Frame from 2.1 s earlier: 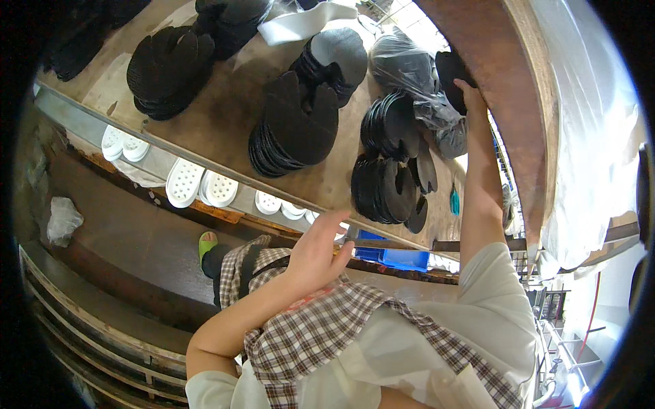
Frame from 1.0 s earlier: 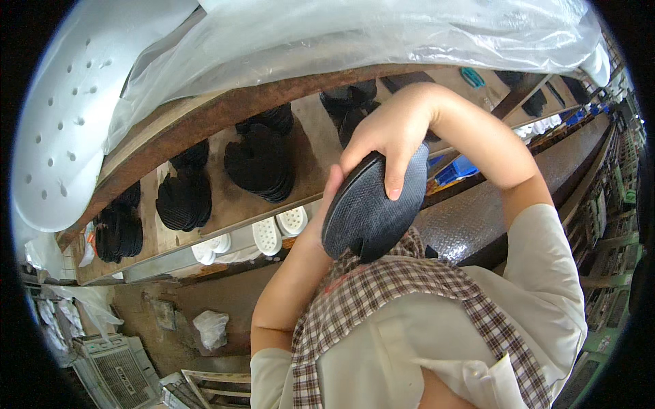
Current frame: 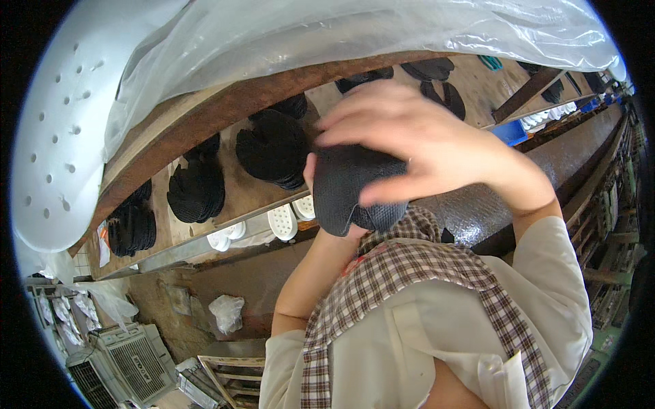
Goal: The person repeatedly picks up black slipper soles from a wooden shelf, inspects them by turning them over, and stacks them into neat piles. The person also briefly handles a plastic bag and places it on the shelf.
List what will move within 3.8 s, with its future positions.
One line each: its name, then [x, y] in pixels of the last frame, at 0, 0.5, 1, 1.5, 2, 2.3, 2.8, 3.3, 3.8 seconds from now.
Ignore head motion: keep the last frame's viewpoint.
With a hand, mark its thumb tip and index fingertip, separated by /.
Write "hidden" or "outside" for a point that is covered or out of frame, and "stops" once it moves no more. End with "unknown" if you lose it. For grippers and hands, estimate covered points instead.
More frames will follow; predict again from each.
bunch of black sole pieces: [358, 188] [357, 169] [360, 178] [352, 190] [346, 180] [357, 182] [345, 189] [352, 178] [350, 176]
black notched sole piece: hidden [362, 163] [443, 72] [356, 60] [360, 72] stops
black U-shaped sole piece: hidden hidden hidden hidden hidden [371, 195] [388, 116] stops
black notched sole piece: hidden hidden hidden hidden hidden hidden hidden [361, 177] [423, 68]
left hand: [311, 155]/[353, 121] [299, 175]/[345, 128] [303, 180]/[354, 132] [296, 195]/[345, 144] [287, 187]/[328, 141] [300, 187]/[342, 143] [291, 200]/[334, 146] [307, 194]/[342, 148] [305, 190]/[339, 140]
right hand: [368, 190]/[342, 143] [395, 200]/[398, 149] [436, 80]/[424, 75] [372, 69]/[385, 51] [383, 204]/[362, 159] [401, 230]/[383, 192] [405, 148]/[392, 103] [395, 206]/[376, 145] [421, 74]/[412, 57]

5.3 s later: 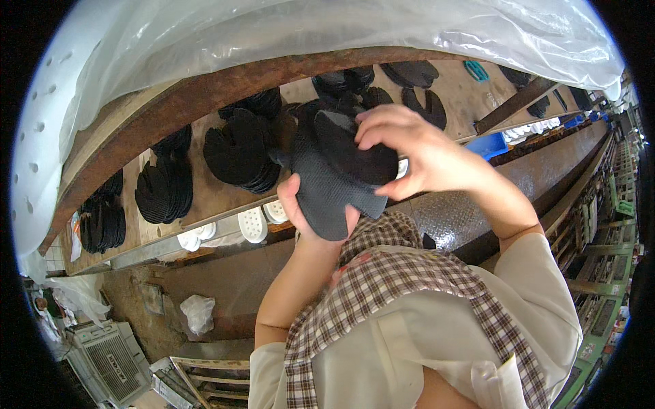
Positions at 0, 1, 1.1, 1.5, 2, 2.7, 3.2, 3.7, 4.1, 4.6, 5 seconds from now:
bunch of black sole pieces: [330, 179] [328, 154] [329, 152] [320, 161] [323, 160] [327, 150] [336, 154] [363, 115] stops
black U-shaped sole piece: [358, 153] [389, 100] [373, 113] [373, 114] [367, 111] [367, 111] [367, 111] hidden hidden hidden hidden
black notched sole piece: hidden hidden hidden hidden hidden [358, 69] [345, 82] [338, 70] [331, 60] stops
left hand: [286, 179]/[325, 139] [282, 147]/[320, 115] [284, 146]/[323, 115] [273, 160]/[310, 124] [277, 167]/[321, 121] [299, 154]/[304, 133] [322, 150]/[306, 128] [361, 127]/[331, 100] [360, 115]/[326, 100] [345, 145]/[317, 125] [344, 192]/[319, 175]
right hand: [387, 188]/[366, 145] [391, 132]/[383, 93] [386, 149]/[375, 112] [384, 155]/[374, 116] [373, 142]/[362, 100] [378, 41]/[372, 35] [361, 33]/[365, 27] [378, 110]/[373, 96] [399, 92]/[378, 86] [417, 19]/[407, 14] outside

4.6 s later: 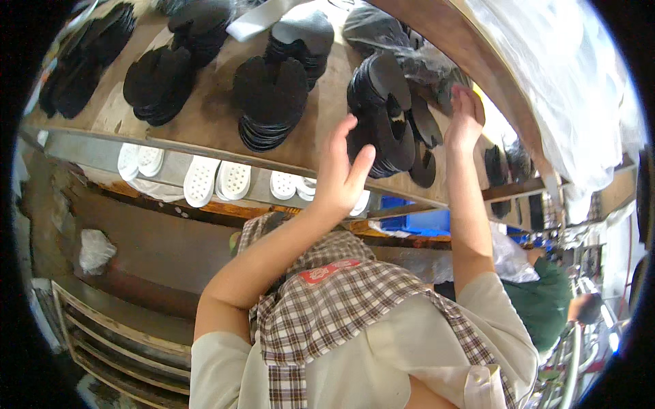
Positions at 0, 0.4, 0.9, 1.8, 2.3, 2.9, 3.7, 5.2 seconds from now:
bunch of black sole pieces: hidden hidden hidden [429, 39] [417, 31] [420, 39] [448, 87] [351, 156]
left hand: [370, 151]/[353, 120] [343, 193]/[326, 165] [337, 197]/[321, 174] [338, 197]/[322, 173] [342, 205]/[329, 181] [349, 203]/[337, 177] [354, 189]/[349, 162] [283, 116]/[372, 116]
right hand: [466, 94]/[460, 86] [426, 48]/[431, 47] [408, 40]/[426, 35] [427, 26]/[429, 27] [430, 32]/[429, 21] [435, 49]/[435, 33] [469, 56]/[464, 56] [386, 201]/[428, 133]

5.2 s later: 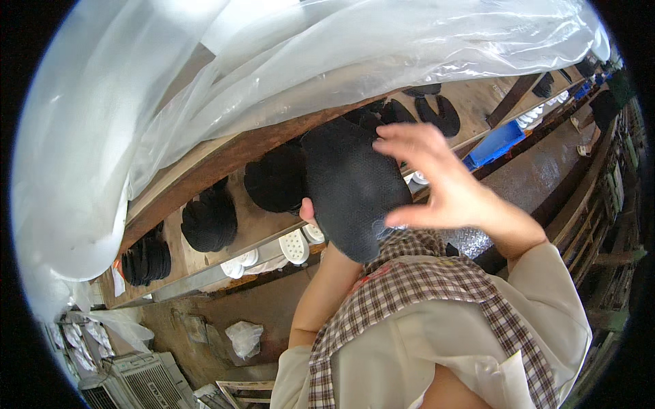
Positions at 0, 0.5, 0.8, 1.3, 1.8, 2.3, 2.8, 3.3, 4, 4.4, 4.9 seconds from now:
bunch of black sole pieces: [354, 188] [364, 184] [361, 179] [367, 185] [361, 201] [358, 196] [357, 200] [358, 188] [351, 188] [351, 190] [341, 185]
black notched sole piece: hidden hidden [366, 175] [427, 78] [353, 84] [357, 102] [357, 102] [357, 102] hidden hidden hidden
black U-shaped sole piece: hidden hidden hidden hidden hidden [374, 206] [394, 114] [388, 124] stops
black notched sole piece: hidden hidden hidden hidden hidden hidden hidden [360, 186] [375, 119] [357, 95] [354, 101]
left hand: [291, 202]/[347, 146] [311, 211]/[360, 153] [312, 211]/[358, 147] [318, 216]/[373, 145] [315, 238]/[366, 161] [311, 221]/[354, 156] [310, 232]/[356, 163] [311, 224]/[343, 166] [306, 215]/[343, 153] [316, 216]/[350, 154] [314, 213]/[349, 163]
right hand: [388, 216]/[379, 147] [405, 211]/[386, 154] [403, 199]/[388, 144] [422, 63]/[415, 63] [355, 81]/[359, 51] [407, 243]/[372, 205] [414, 143]/[392, 101] [396, 219]/[374, 156] [397, 133]/[386, 74] [368, 89]/[368, 59] [396, 228]/[360, 190]

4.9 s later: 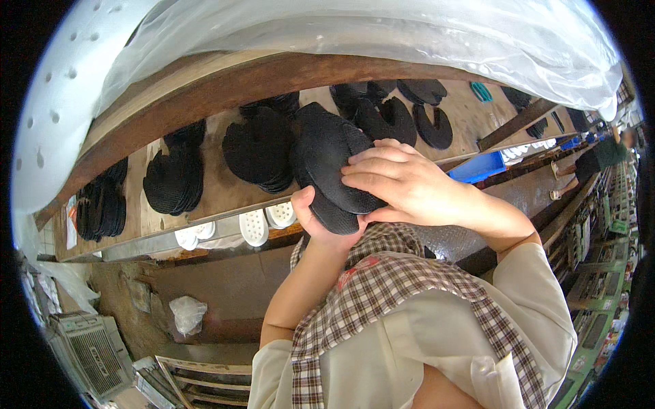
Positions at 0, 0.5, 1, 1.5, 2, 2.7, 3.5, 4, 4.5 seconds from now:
bunch of black sole pieces: [330, 169] [338, 174] [354, 164] [358, 184] [381, 194] [384, 124] [368, 140] hidden hidden
black U-shaped sole piece: [346, 174] [409, 115] [395, 116] [395, 116] [395, 116] hidden hidden hidden hidden
black notched sole piece: hidden hidden [370, 150] [378, 70] [361, 72] [366, 80] hidden hidden hidden
left hand: [293, 193]/[340, 149] [307, 200]/[337, 142] [333, 185]/[352, 142] [336, 178]/[347, 147] [360, 181]/[336, 150] [378, 125]/[343, 108] [346, 259]/[339, 238] [209, 338]/[204, 333] [189, 322]/[179, 328]
right hand: [376, 226]/[349, 179] [410, 165]/[408, 107] [391, 155]/[387, 121] [395, 41]/[396, 32] [378, 41]/[382, 29] [415, 110]/[415, 99] [398, 251]/[393, 233] [209, 327]/[206, 322] [177, 302]/[180, 299]

